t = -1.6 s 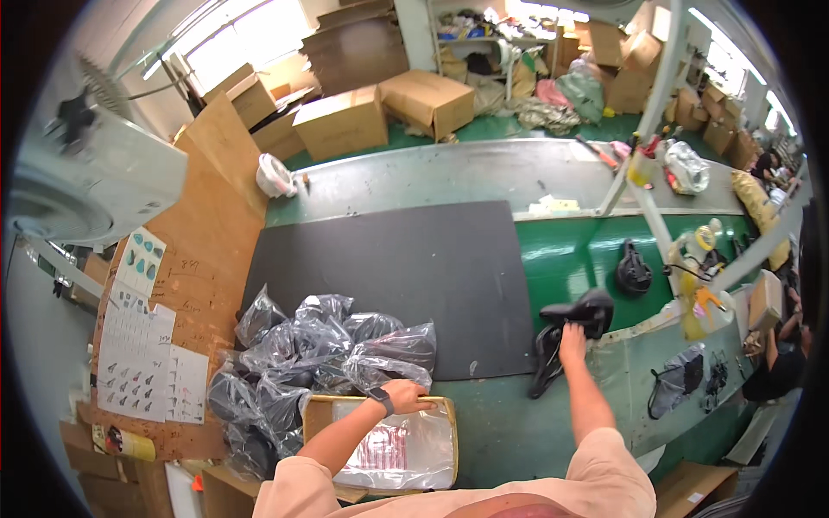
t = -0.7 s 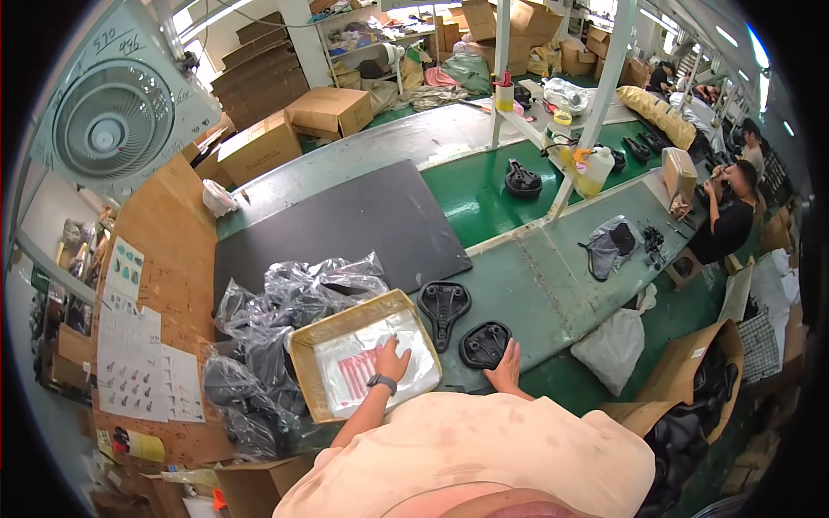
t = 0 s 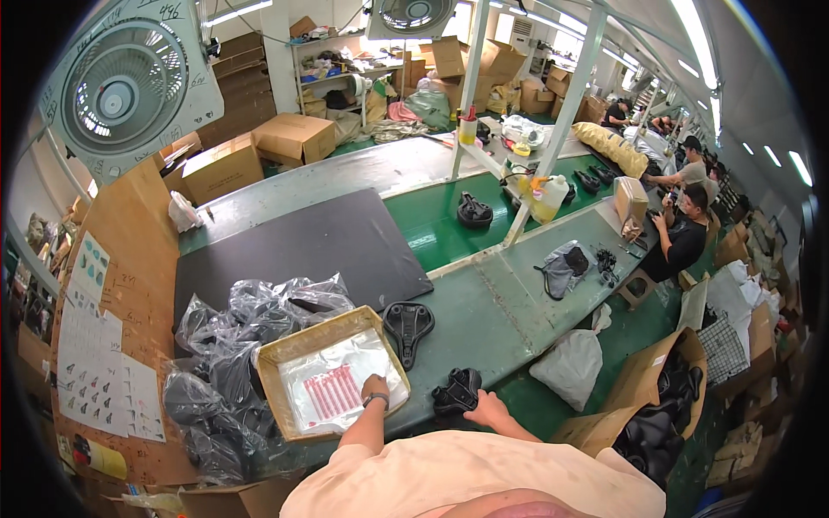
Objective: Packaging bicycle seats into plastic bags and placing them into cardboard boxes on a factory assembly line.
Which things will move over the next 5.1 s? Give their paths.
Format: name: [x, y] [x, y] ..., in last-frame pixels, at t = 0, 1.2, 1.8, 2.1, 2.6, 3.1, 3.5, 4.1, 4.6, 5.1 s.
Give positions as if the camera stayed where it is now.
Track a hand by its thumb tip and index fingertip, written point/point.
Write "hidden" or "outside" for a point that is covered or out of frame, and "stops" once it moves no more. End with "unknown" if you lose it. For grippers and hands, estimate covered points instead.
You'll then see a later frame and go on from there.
black bicycle seat: [457, 392] [454, 394] [375, 371] [381, 380] [414, 348] [389, 363] [262, 356] [204, 380] hidden hidden
black bicycle seat: [408, 326] [408, 326] [408, 326] [408, 326] [408, 326] [408, 326] [408, 326] [408, 326] [406, 320] [458, 362]
clear plastic bag with red print: [339, 385] [338, 386] [342, 404] [351, 412] [367, 399] [385, 366] [271, 354] [204, 380] hidden hidden
left hand: [387, 377]/[381, 381] [346, 378]/[352, 383] [377, 403]/[376, 405] [385, 418]/[392, 421] [331, 401]/[339, 406] [384, 411]/[396, 412] [288, 375]/[287, 365] [317, 372]/[315, 372] [392, 367]/[382, 367] [368, 363]/[371, 364]
right hand: [466, 415]/[482, 394] [455, 399]/[448, 406] [404, 400]/[390, 392] [400, 406]/[393, 399] [431, 392]/[419, 376] [404, 392]/[402, 367] [391, 404]/[372, 379] [431, 355]/[442, 346] [411, 345]/[420, 339] [464, 369]/[474, 376]

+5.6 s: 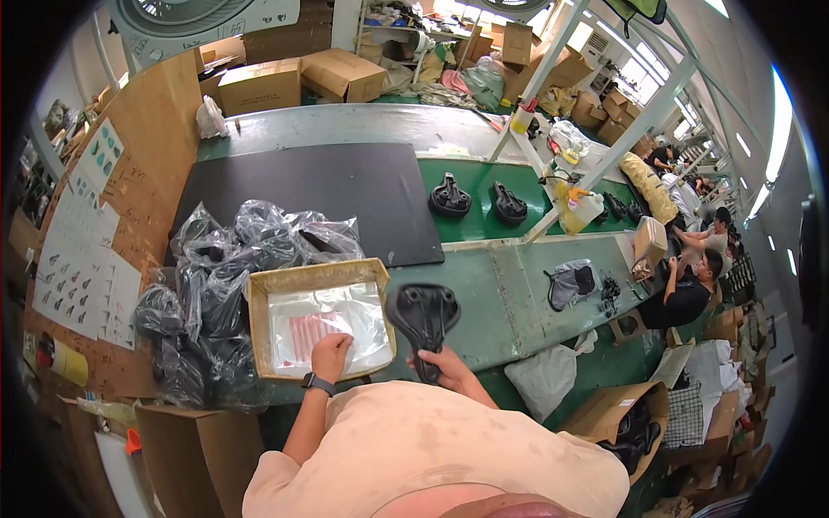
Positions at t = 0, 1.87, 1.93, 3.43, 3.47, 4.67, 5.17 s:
black bicycle seat: [424, 319] [398, 351] [401, 353] hidden hidden hidden hidden
black bicycle seat: [449, 198] [449, 198] [449, 198] [449, 198] [449, 198] [442, 191] [433, 284]
black bicycle seat: [508, 205] [508, 205] [508, 205] [508, 205] [508, 205] [475, 224] [453, 341]
clear plastic bag with red print: [330, 333] [400, 349] [403, 353] hidden hidden hidden hidden
left hand: [348, 339]/[347, 337] [430, 394]/[432, 393] [414, 389]/[418, 387] [277, 295]/[252, 287] [296, 295]/[271, 282] [368, 242]/[363, 240] [369, 247]/[364, 254]
right hand: [421, 353]/[413, 347] [417, 382]/[426, 350] [420, 375]/[418, 355] [436, 360]/[433, 337] [437, 356]/[434, 333] [459, 216]/[456, 208] [446, 320]/[454, 300]

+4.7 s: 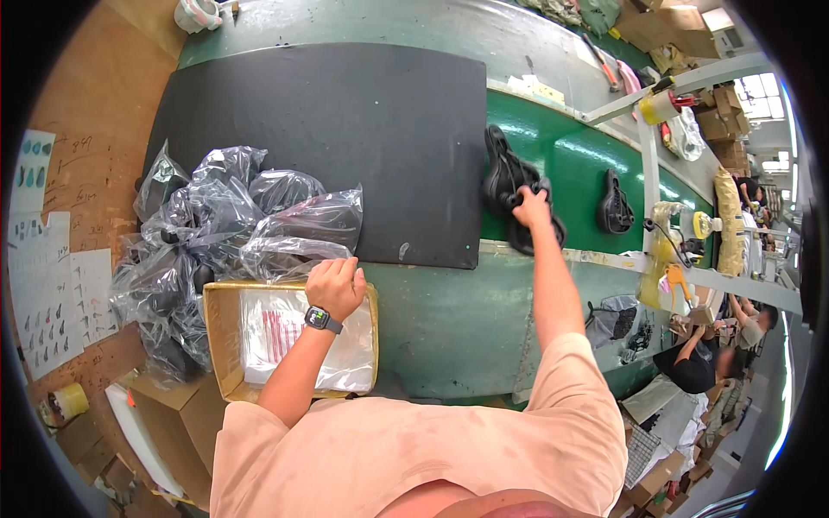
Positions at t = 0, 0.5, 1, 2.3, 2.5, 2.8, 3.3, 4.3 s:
black bicycle seat: [508, 177] [437, 343] [421, 366] stops
black bicycle seat: [536, 229] [444, 379] [437, 401] [426, 403] [427, 399] [369, 397] [288, 378] [324, 360]
clear plastic bag with red print: [301, 339] [301, 339] [301, 339] [297, 348] [293, 352] [289, 362] [281, 394] [291, 392]
left hand: [360, 270]/[355, 260] [359, 282]/[352, 284] [366, 349]/[360, 332] [330, 338]/[337, 334] [329, 341]/[332, 338] [325, 354]/[332, 353] [312, 366]/[314, 357] [290, 350]/[291, 350]
right hand: [518, 206]/[520, 190] [446, 353]/[465, 333] [479, 426]/[455, 412] [413, 421]/[413, 417] [411, 419]/[405, 414] [370, 439]/[365, 411] [306, 412]/[300, 383] [333, 410]/[336, 375]

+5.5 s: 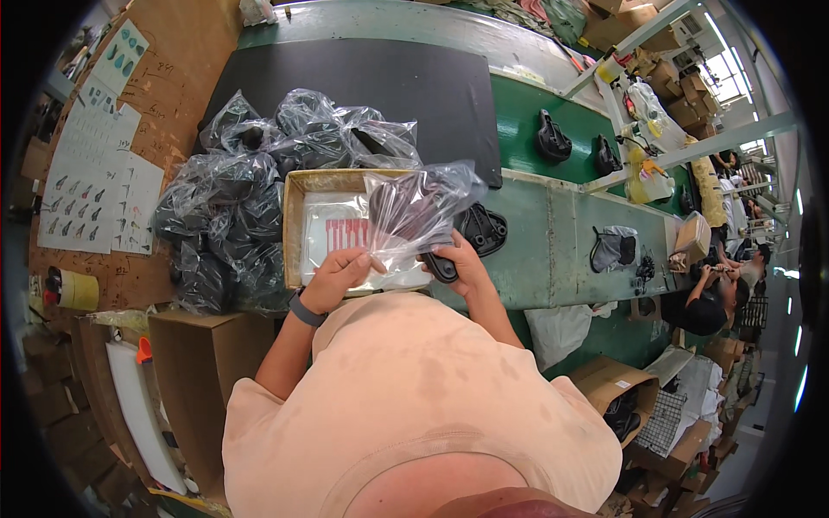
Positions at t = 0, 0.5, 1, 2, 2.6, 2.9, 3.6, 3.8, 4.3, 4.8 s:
black bicycle seat: [483, 228] [483, 228] [475, 221] [462, 272] [472, 268] [478, 284] [475, 282] [476, 281] [484, 272] [479, 263]
black bicycle seat: [414, 216] [326, 192] [195, 155] hidden hidden hidden hidden hidden hidden hidden
clear plastic bag with red print: [421, 214] [329, 196] [196, 148] hidden hidden hidden hidden hidden hidden hidden
clear plastic bag with red print: hidden hidden [365, 236] [365, 236] [371, 237] [373, 240] [360, 254] [370, 249] [376, 257] [401, 289]
left hand: [364, 256]/[376, 260] [337, 229]/[348, 223] [227, 157]/[228, 152] [370, 251]/[368, 246] [354, 243]/[352, 244] [344, 212]/[335, 214] [326, 240]/[308, 222] [337, 250]/[315, 235] [344, 259]/[350, 261] [410, 282]/[405, 280]
right hand: [435, 249]/[431, 225] [420, 239]/[431, 208] [479, 221]/[494, 209] [481, 290]/[481, 293] [464, 302]/[491, 282] [467, 318]/[490, 303] [461, 317]/[484, 305] [462, 318]/[485, 305] [495, 289]/[479, 298] [492, 294]/[493, 283]

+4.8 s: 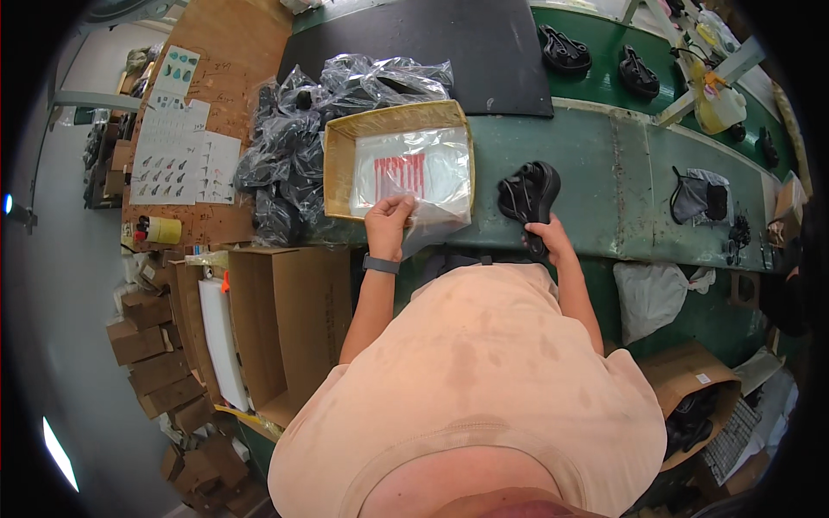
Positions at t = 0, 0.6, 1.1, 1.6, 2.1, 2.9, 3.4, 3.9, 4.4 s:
black bicycle seat: [530, 197] [435, 202] [492, 152] [447, 184] [464, 100] [336, 107] hidden hidden hidden
black bicycle seat: [565, 52] [565, 52] [565, 52] [565, 52] [565, 52] [561, 47] [578, 169] [568, 197] [539, 217]
clear plastic bag with red print: [425, 214] [425, 212] [426, 211] [414, 168] [460, 95] [336, 107] hidden hidden hidden
left hand: [410, 199]/[409, 198] [454, 239]/[454, 229] [366, 189]/[370, 180] [378, 121]/[378, 116] [424, 121]/[425, 115] [357, 157]/[364, 166] [467, 183]/[455, 182] [449, 180]/[449, 180] [470, 194]/[462, 183]
right hand: [530, 227]/[537, 215] [472, 245]/[458, 222] [519, 220]/[494, 200] [490, 211]/[490, 144] [455, 130]/[470, 96] [557, 34]/[562, 44] [602, 201]/[580, 187] [571, 235]/[592, 208] [542, 249]/[551, 215]

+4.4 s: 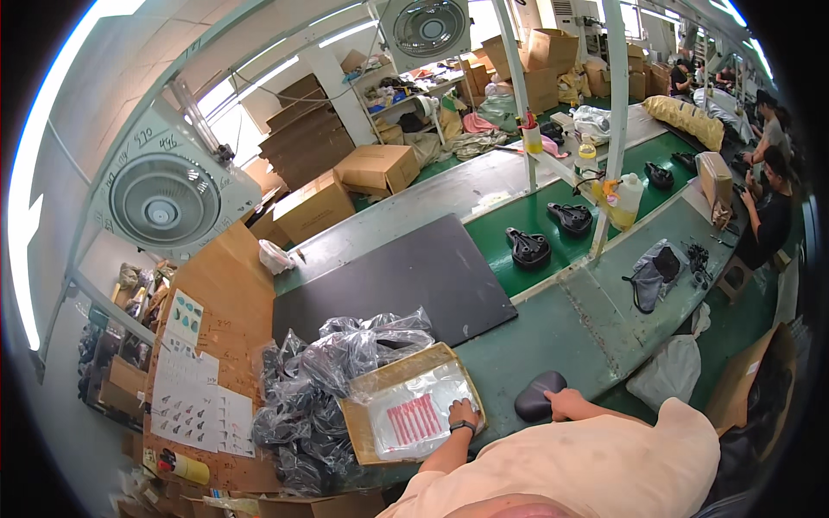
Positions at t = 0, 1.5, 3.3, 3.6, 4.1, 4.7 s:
black bicycle seat: [540, 396] [504, 389] [390, 363] [303, 374] [285, 392] hidden
black bicycle seat: [528, 249] [528, 249] [528, 249] [528, 249] [528, 249] [497, 251]
clear plastic bag with red print: [417, 412] [415, 408] [388, 361] [309, 371] [285, 388] hidden
clear plastic bag with red print: hidden hidden hidden [373, 390] [411, 403] [416, 405]
left hand: [477, 409]/[467, 403] [433, 410]/[432, 407] [375, 416]/[387, 414] [301, 398]/[309, 386] [328, 395]/[313, 398] [434, 415]/[426, 394]
right hand: [556, 417]/[549, 389] [507, 419]/[504, 412] [410, 413]/[414, 379] [392, 415]/[384, 400] [454, 421]/[449, 412] [495, 254]/[504, 243]

